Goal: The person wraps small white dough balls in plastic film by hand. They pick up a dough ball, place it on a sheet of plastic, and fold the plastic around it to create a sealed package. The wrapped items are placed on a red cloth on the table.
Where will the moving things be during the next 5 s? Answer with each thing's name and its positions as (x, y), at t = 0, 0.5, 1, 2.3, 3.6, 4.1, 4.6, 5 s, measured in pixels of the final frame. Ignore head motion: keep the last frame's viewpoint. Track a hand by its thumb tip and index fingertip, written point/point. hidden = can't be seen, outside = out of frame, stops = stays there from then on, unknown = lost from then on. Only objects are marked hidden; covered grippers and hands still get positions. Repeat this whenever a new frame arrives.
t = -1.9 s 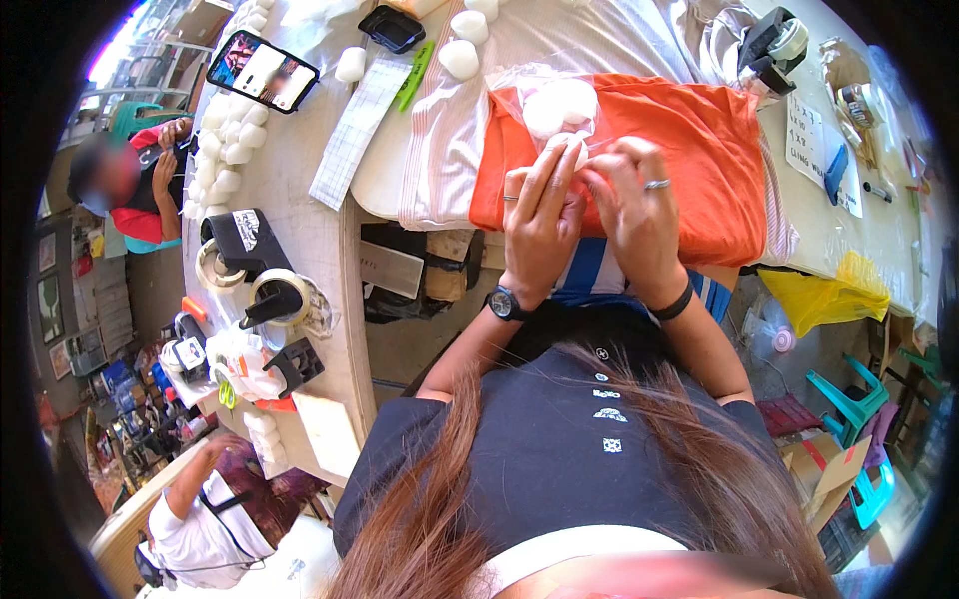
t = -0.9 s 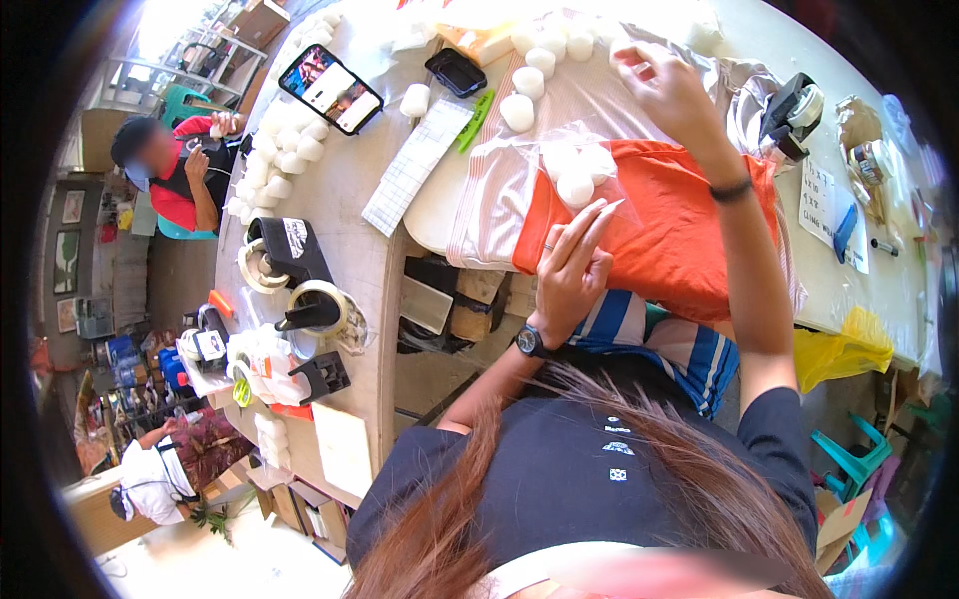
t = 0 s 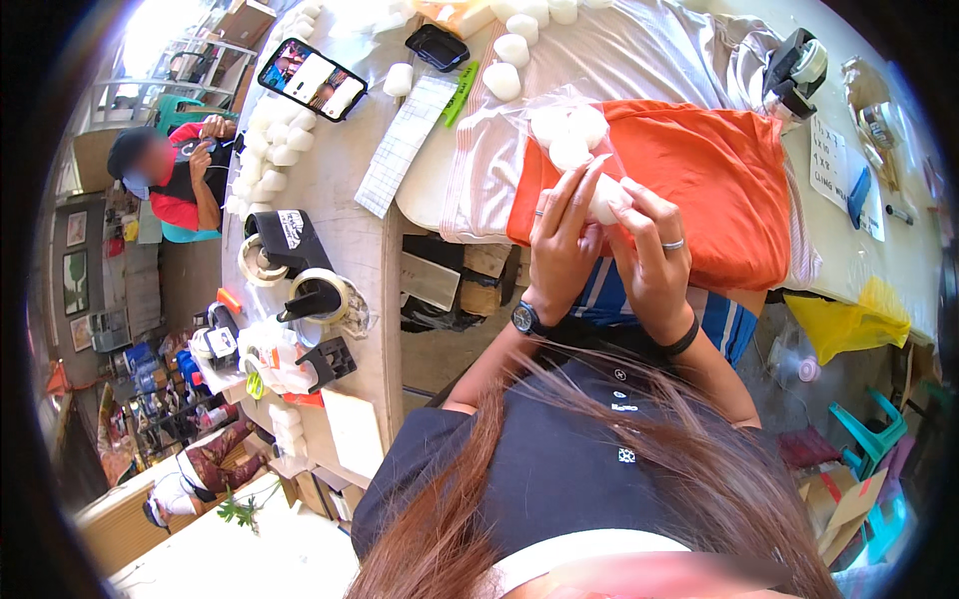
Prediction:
clear plastic bag: (574, 147) (574, 140) (568, 135) (573, 136) (571, 138) (569, 139) (556, 133) (553, 135)
white dough ball: (605, 199) (606, 160) (600, 144) (579, 117) stops
white dough ball: (502, 81) (502, 81) (502, 81) (606, 200) (602, 149) (596, 146) hidden hidden
left hand: (592, 213)/(593, 164) (600, 220)/(599, 176) (597, 219)/(605, 182) (588, 215)/(603, 164) (592, 204)/(534, 143) (592, 203)/(531, 138) (576, 198)/(530, 143) (576, 195)/(517, 144)
right hand: (609, 221)/(619, 205) (624, 177)/(619, 143) (612, 173)/(596, 140) (608, 225)/(619, 190) (622, 175)/(613, 143) (611, 173)/(597, 130) (569, 159)/(550, 128) (577, 156)/(572, 111)

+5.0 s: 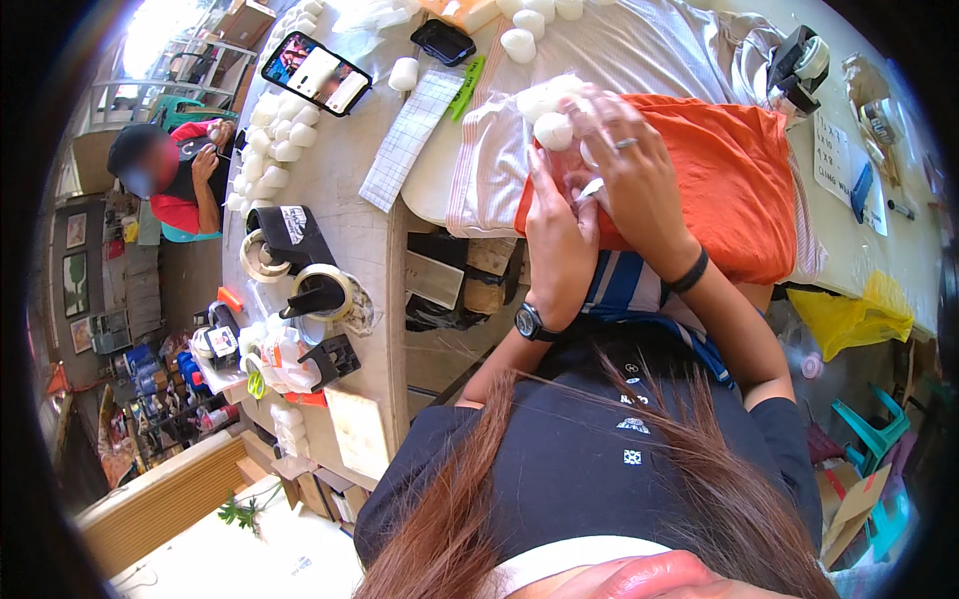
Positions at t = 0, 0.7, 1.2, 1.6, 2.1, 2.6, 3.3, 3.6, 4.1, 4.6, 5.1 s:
clear plastic bag: (562, 132) (575, 140) (578, 137) (578, 135) (575, 132) (564, 132) (570, 136) (573, 113) (646, 158) (651, 146) (654, 152)
white dough ball: (518, 45) (518, 45) (515, 47) (627, 211) (598, 181) (570, 165) (567, 156) hidden hidden hidden hidden
left hand: (585, 193)/(525, 141) (586, 192)/(530, 144) (590, 211)/(552, 160) (595, 200)/(573, 188) (589, 199)/(578, 191) (582, 204)/(567, 209) (568, 192)/(546, 200) (563, 146)/(541, 153) (628, 196)/(582, 93) (673, 174)/(643, 116) (677, 177)/(647, 118)
right hand: (586, 153)/(580, 108) (622, 186)/(643, 131) (514, 62)/(511, 37) (618, 233)/(638, 197) (613, 218)/(607, 190) (591, 180)/(570, 151) (604, 156)/(616, 109) (618, 104)/(604, 69) (663, 108)/(664, 119) (741, 272)/(698, 273) (743, 212)/(712, 184)

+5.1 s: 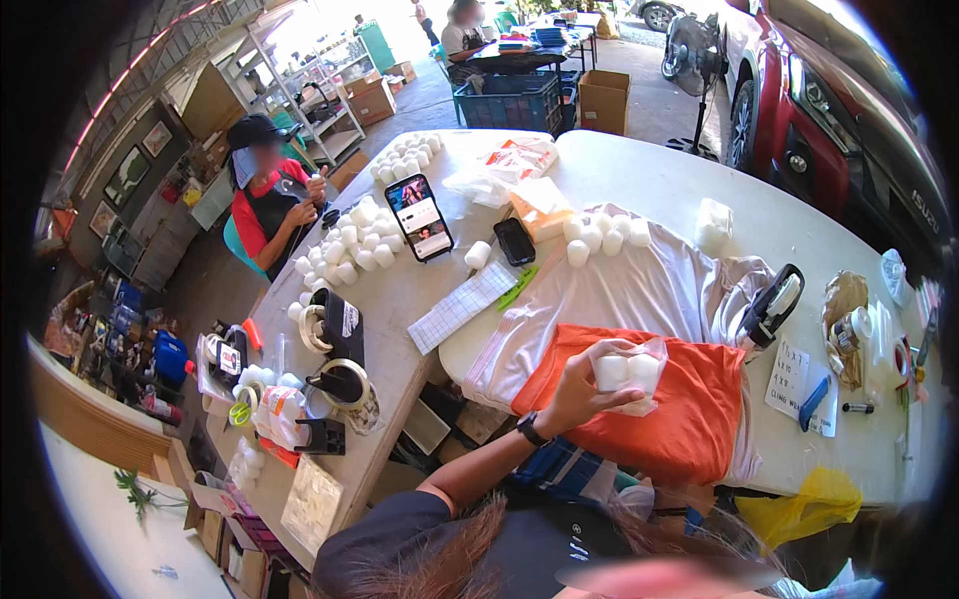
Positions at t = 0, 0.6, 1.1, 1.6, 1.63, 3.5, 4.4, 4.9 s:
left hand: (640, 395)/(632, 349) (641, 400)/(634, 350) (643, 400)/(637, 350) (638, 393)/(631, 342) (636, 391)/(631, 343) (640, 418)/(620, 348) (628, 386)/(627, 347) (638, 394)/(629, 392)
right hand: (698, 429)/(679, 405) (690, 422)/(674, 402) (679, 444)/(664, 427) (661, 408)/(700, 357) (656, 400)/(689, 347) unknown

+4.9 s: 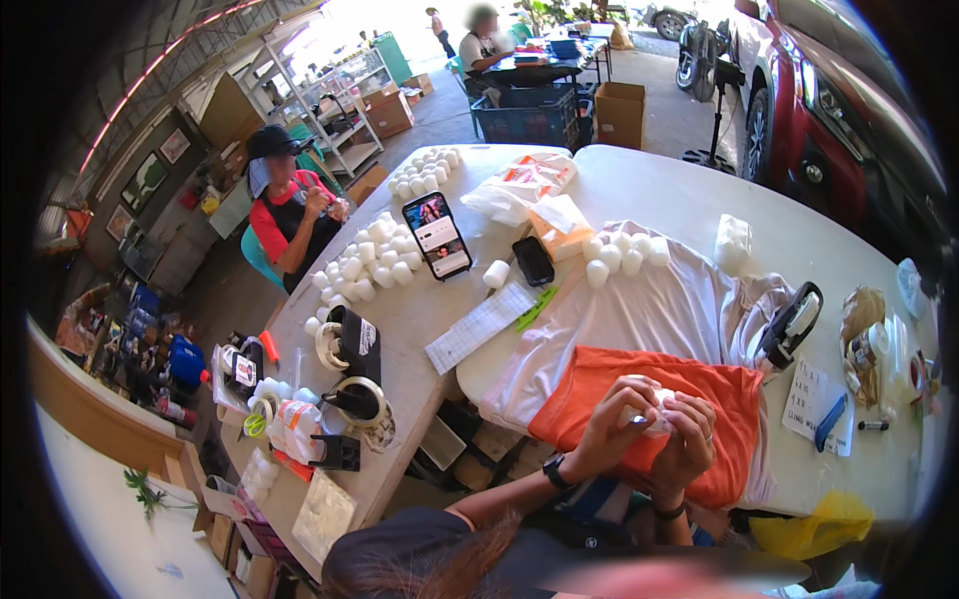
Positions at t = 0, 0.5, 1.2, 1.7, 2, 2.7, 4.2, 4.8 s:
clear plastic bag: (658, 410) (649, 397) (650, 397) (645, 400) (647, 403) (639, 404) (647, 409) (648, 392)
left hand: (655, 418)/(646, 415) (638, 429)/(602, 357) (640, 439)/(639, 393) (638, 417)/(637, 402) (634, 419)/(636, 402) (641, 406)/(648, 373) (638, 435)/(643, 410) (645, 407)/(624, 355)
right hand: (671, 414)/(666, 412) (664, 428)/(706, 368) (653, 431)/(665, 405) (648, 422)/(658, 415) (649, 419)/(663, 408) (654, 416)/(648, 400) (648, 443)/(653, 422) (660, 414)/(689, 378)

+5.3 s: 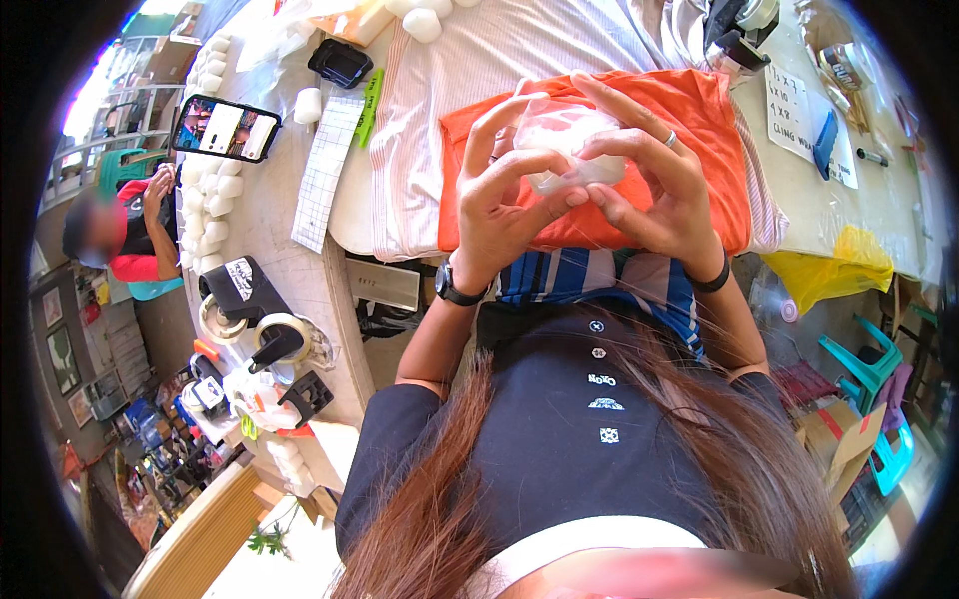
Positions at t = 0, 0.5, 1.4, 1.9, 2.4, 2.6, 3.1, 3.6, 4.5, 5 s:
clear plastic bag: (571, 150) (573, 154) (559, 151) (574, 157) (585, 153) (592, 156) (585, 144) stops
left hand: (578, 200)/(556, 169) (578, 180)/(556, 173) (564, 173)/(469, 76) (559, 164)/(564, 134) (583, 186)/(578, 155) (593, 190)/(590, 172) (595, 185)/(600, 180) (594, 183)/(598, 168) (593, 176)/(597, 167) (583, 186)/(592, 179)
right hand: (600, 192)/(584, 154) (601, 196)/(584, 156) (589, 167)/(579, 150) (600, 169)/(620, 139) (600, 182)/(644, 147) (614, 173)/(656, 159) (755, 37)/(739, 38) (743, 84)/(731, 80) (627, 126)/(652, 126) (629, 138)/(640, 150)

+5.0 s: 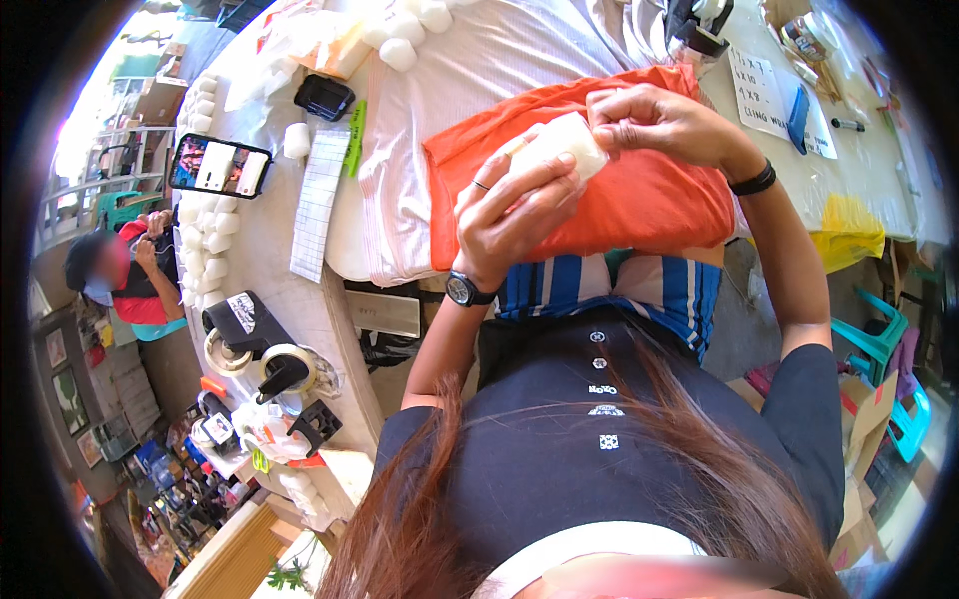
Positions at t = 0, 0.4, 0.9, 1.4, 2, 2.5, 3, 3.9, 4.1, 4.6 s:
clear plastic bag: (559, 153) (559, 156) (561, 153) (558, 161) (551, 147) (552, 151) (557, 149) (556, 150) (551, 147) (545, 135)
left hand: (564, 193)/(571, 184) (566, 194)/(573, 184) (580, 199)/(582, 179) (565, 210)/(565, 179) (549, 196)/(556, 175) (565, 202)/(565, 178) (561, 196)/(562, 172) (560, 199)/(553, 171) (549, 187)/(554, 160) (537, 184)/(562, 173)
right hand: (602, 140)/(615, 152) (587, 135)/(605, 132) (713, 20)/(691, 26) (709, 26)/(690, 32) (693, 83)/(682, 80) (587, 154)/(577, 187) (585, 170)/(576, 199) (688, 104)/(692, 95) (731, 35)/(716, 44) (689, 54)/(684, 62)

